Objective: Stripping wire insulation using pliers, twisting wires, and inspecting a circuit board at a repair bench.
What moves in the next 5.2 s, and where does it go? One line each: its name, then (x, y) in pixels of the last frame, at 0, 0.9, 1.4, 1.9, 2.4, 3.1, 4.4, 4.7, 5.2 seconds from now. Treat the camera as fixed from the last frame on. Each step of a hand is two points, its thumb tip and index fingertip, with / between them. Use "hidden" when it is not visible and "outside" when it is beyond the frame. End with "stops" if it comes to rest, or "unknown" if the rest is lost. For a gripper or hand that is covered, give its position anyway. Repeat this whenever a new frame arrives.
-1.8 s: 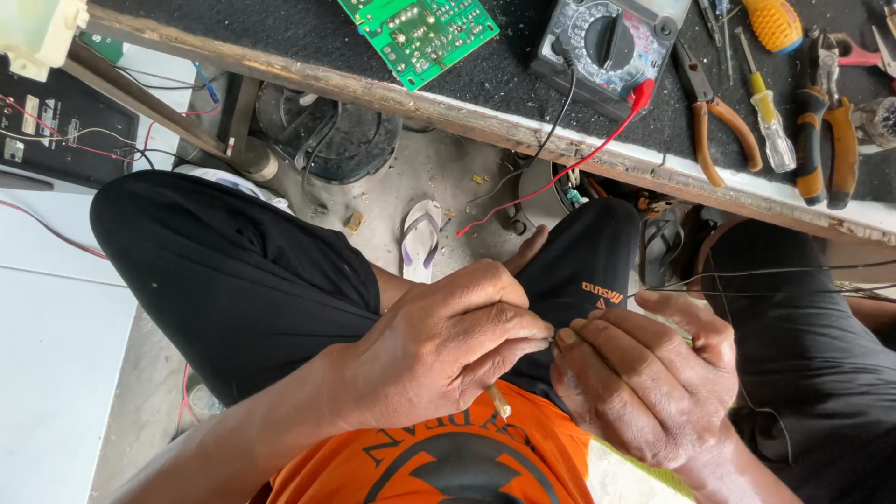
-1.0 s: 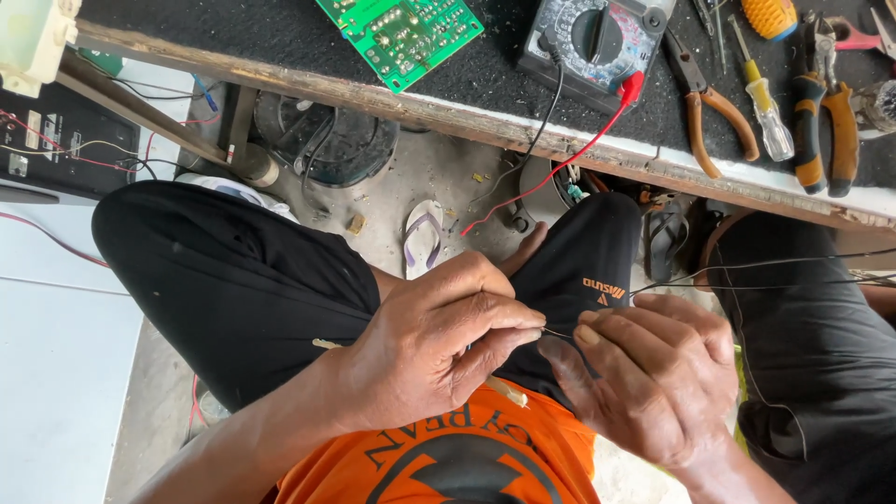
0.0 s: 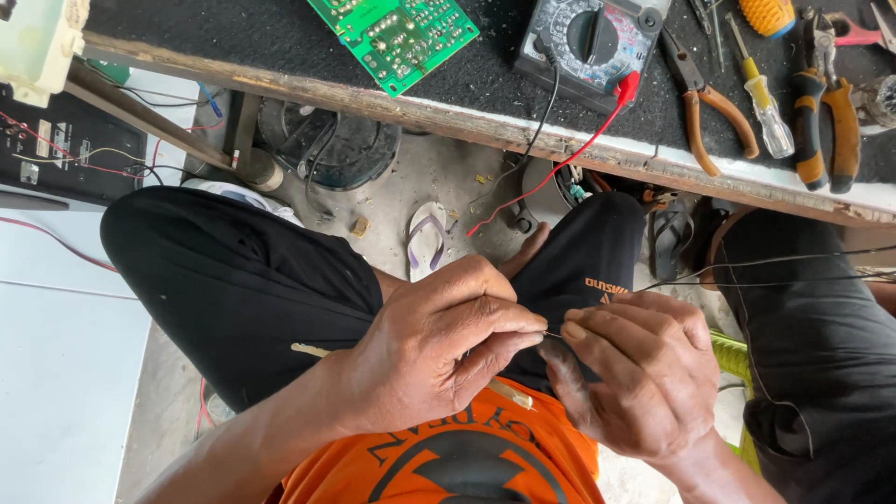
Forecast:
beige sheathed cable: (316, 351) (301, 345) (324, 335) (299, 343) (328, 323) (305, 347) (326, 310) (287, 345) (322, 312)
short thin wire: (552, 335) (543, 336) (540, 340) (541, 324) (540, 340) (538, 330) (540, 347) (533, 322) (535, 337)
left hand: (529, 329)/(542, 325) (518, 329)/(530, 322) (521, 336)/(534, 327) (513, 323)/(528, 313) (519, 333)/(531, 330) (518, 330)/(533, 324) (524, 345)/(531, 336) (507, 319)/(520, 312) (508, 321)/(520, 322)
right hand: (547, 343)/(573, 331) (542, 357)/(578, 337) (555, 361)/(555, 346) (558, 351)/(584, 312) (560, 337)/(547, 365) (556, 326)/(550, 322) (555, 344)/(554, 369) (560, 363)/(578, 323) (555, 340)/(551, 370)

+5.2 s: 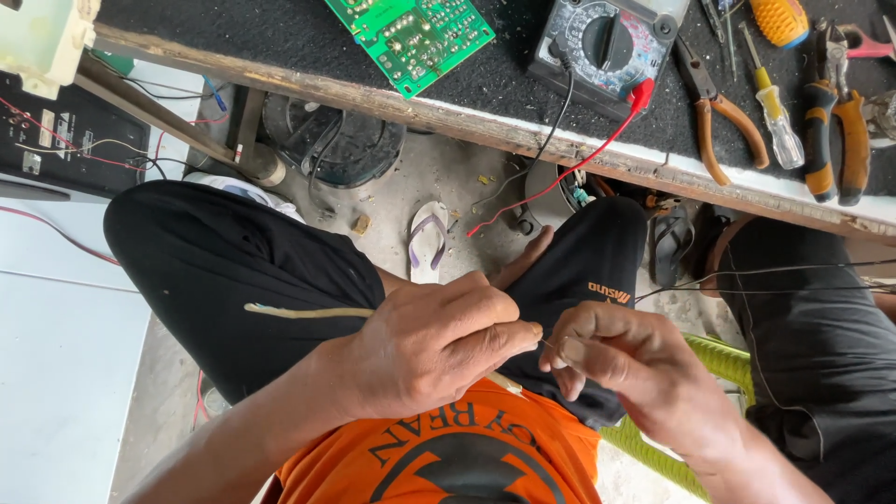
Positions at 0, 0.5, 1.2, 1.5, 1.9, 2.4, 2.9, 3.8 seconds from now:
beige sheathed cable: (333, 312) (470, 350) (532, 378) (485, 277) (479, 275) (541, 391) (552, 405) (437, 273)
short thin wire: (546, 342) (535, 291) (586, 360) (619, 344) (617, 330) (582, 370) (601, 333) (580, 342)
left hand: (520, 325)/(532, 327) (507, 293)/(513, 301) (565, 301)/(586, 305) (622, 357)/(625, 329) (615, 341)/(614, 327) (588, 323)/(577, 330) (598, 346)/(604, 327) (577, 306)/(574, 302)
right hand: (566, 345)/(560, 375) (615, 304)/(585, 315) (627, 326)/(614, 315) (621, 341)/(624, 326) (613, 341)/(628, 336) (613, 343)/(617, 338) (601, 335)/(609, 330) (610, 360)/(594, 352)

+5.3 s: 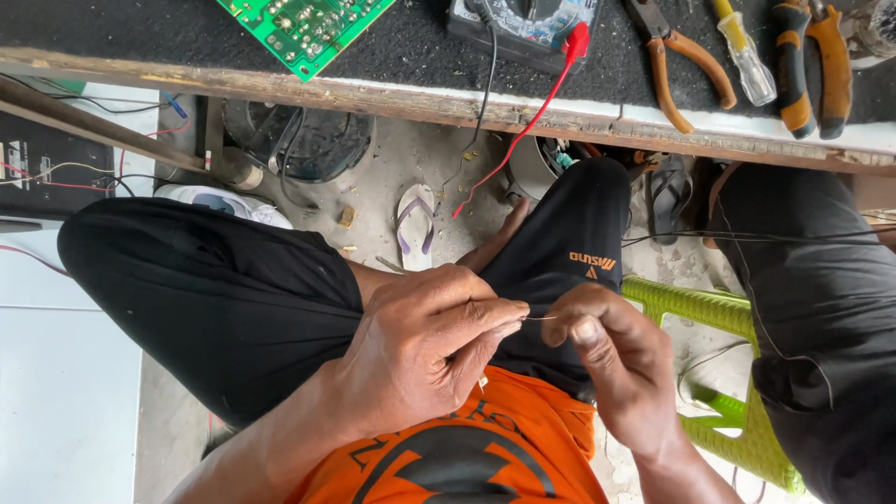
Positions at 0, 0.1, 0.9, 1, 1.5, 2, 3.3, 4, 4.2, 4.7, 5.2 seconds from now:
beige sheathed cable: (395, 267) (385, 261) (389, 235) (391, 237) (396, 214) (393, 231) (451, 361) (486, 379) (504, 353) (783, 51) outside
short thin wire: (538, 318) (535, 316) (532, 320) (533, 319) (536, 329) (530, 321) (521, 291) (507, 328) (525, 307) (633, 66) outside
left hand: (502, 312)/(525, 310) (501, 312)/(521, 308) (497, 305)/(522, 305) (495, 304)/(519, 303) (501, 310)/(529, 312) (505, 307)/(526, 308) (492, 298)/(509, 287) (513, 324)/(540, 308) (520, 317)/(539, 292) (577, 100)/(599, 92) outside
right hand: (582, 325)/(555, 341) (561, 339)/(571, 314) (560, 340)/(537, 341) (534, 350)/(551, 316) (574, 325)/(553, 363) (541, 310)/(542, 308) (589, 311)/(564, 326) (486, 368)/(490, 352) (519, 349)/(519, 329) (822, 19)/(795, 40) outside

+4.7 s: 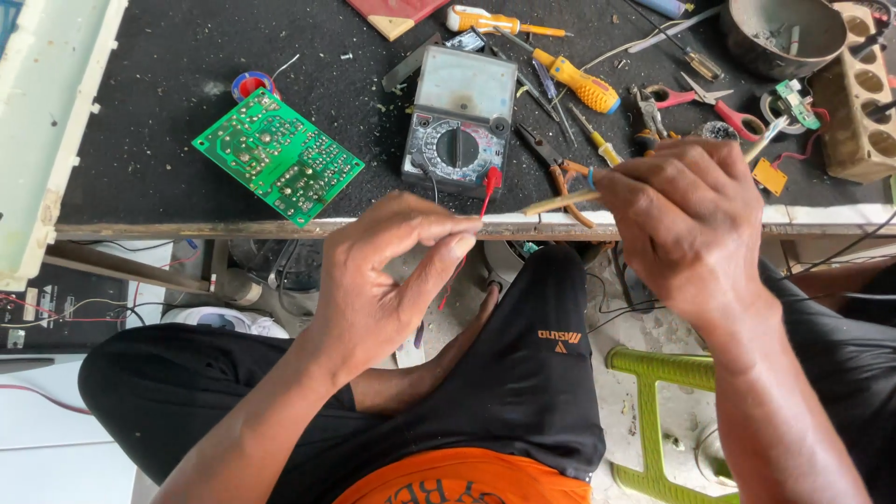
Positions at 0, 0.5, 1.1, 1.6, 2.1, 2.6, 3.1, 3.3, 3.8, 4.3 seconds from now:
beige sheathed cable: (581, 197) (653, 80) (602, 59) (596, 57) (600, 54) (595, 52) stops
orange and black cutting pliers: (652, 126) (652, 126) (652, 126) (660, 137) (660, 150) (703, 132) (648, 148) (612, 145) (564, 172) (576, 166)
short thin wire: (493, 216) (533, 106) (523, 87) (520, 95) (524, 90) (522, 84) (521, 79) stops
left hand: (463, 237)/(479, 230) (525, 122)/(532, 114) (505, 96)/(514, 95) (503, 106)/(508, 105) (508, 98)/(511, 102) (512, 90)/(512, 95) (508, 88)/(513, 92) (512, 87)/(515, 92) (517, 84)/(521, 90) (519, 80)/(521, 87)
right hand: (609, 173)/(599, 185) (591, 91)/(578, 97) (655, 94)/(660, 70) (654, 171)/(676, 157) (667, 157)/(689, 118) (711, 155)/(736, 121) (675, 175)/(677, 130) (639, 168)/(636, 126) (575, 177)/(576, 158) (561, 177)/(576, 170)

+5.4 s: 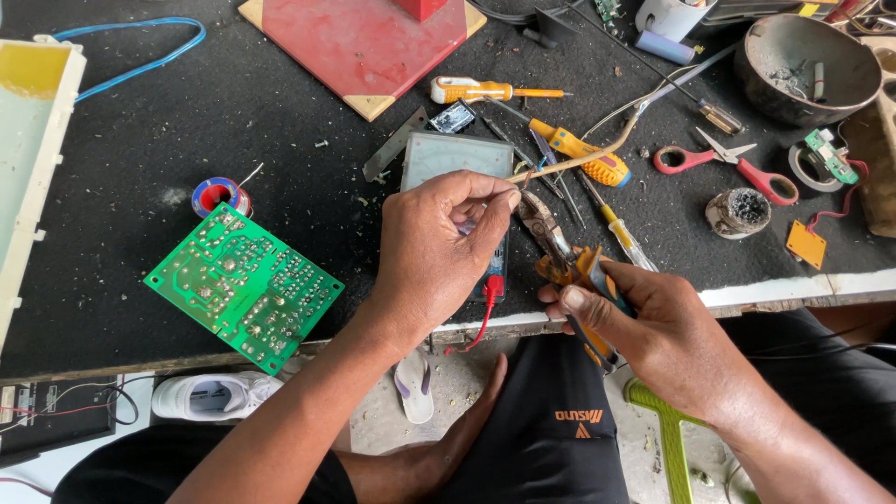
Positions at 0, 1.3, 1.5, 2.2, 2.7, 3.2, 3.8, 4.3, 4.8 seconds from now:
beige sheathed cable: (595, 155) (591, 155) (590, 156) (587, 163) (575, 169) (583, 165) stops
orange and black cutting pliers: (575, 274) (579, 271) (579, 270) (614, 271) (659, 239) (569, 275) (565, 273) (570, 271) (577, 272)
short thin wire: (519, 188) (526, 195) (527, 197) (511, 198) (504, 206) (512, 204) (507, 202) (509, 205) (519, 206)
left hand: (511, 198)/(515, 195) (516, 203)/(518, 212) (515, 206)/(519, 213) (500, 205)/(505, 209) (492, 209)/(494, 210) (494, 206)/(498, 212) (494, 206)/(496, 215) (497, 208)/(498, 220) (511, 206)/(513, 217)
right hand: (567, 294)/(544, 296) (560, 279)/(575, 324) (558, 279)/(581, 321) (626, 287)/(588, 294) (635, 261)/(631, 236) (565, 303)/(538, 317) (559, 298)/(540, 315) (553, 297)/(555, 311) (552, 283)/(585, 329)

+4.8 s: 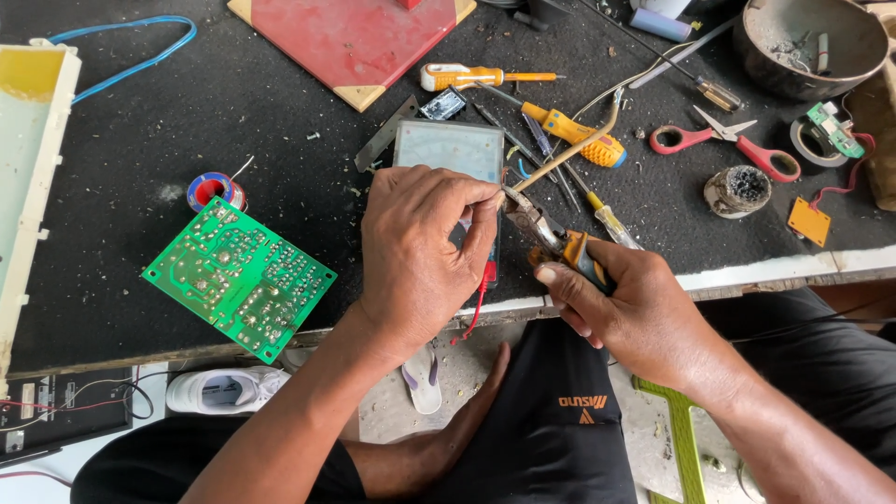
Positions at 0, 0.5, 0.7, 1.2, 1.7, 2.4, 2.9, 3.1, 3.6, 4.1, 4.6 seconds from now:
beige sheathed cable: (577, 147) (579, 148) (550, 166) stops
orange and black cutting pliers: (564, 256) (568, 256) (600, 253) (649, 208) (642, 252) stops
short thin wire: (501, 190) (502, 195) (482, 198) (460, 317) outside outside outside outside outside outside outside
left hand: (493, 192)/(494, 203) (484, 196)/(489, 208) (465, 195)/(471, 202) (438, 324)/(452, 320) outside outside outside outside outside outside outside
right hand: (541, 269)/(574, 314) (564, 281)/(546, 299) (594, 280)/(587, 303) (667, 205)/(684, 200) (523, 412)/(524, 421) outside outside outside outside outside outside

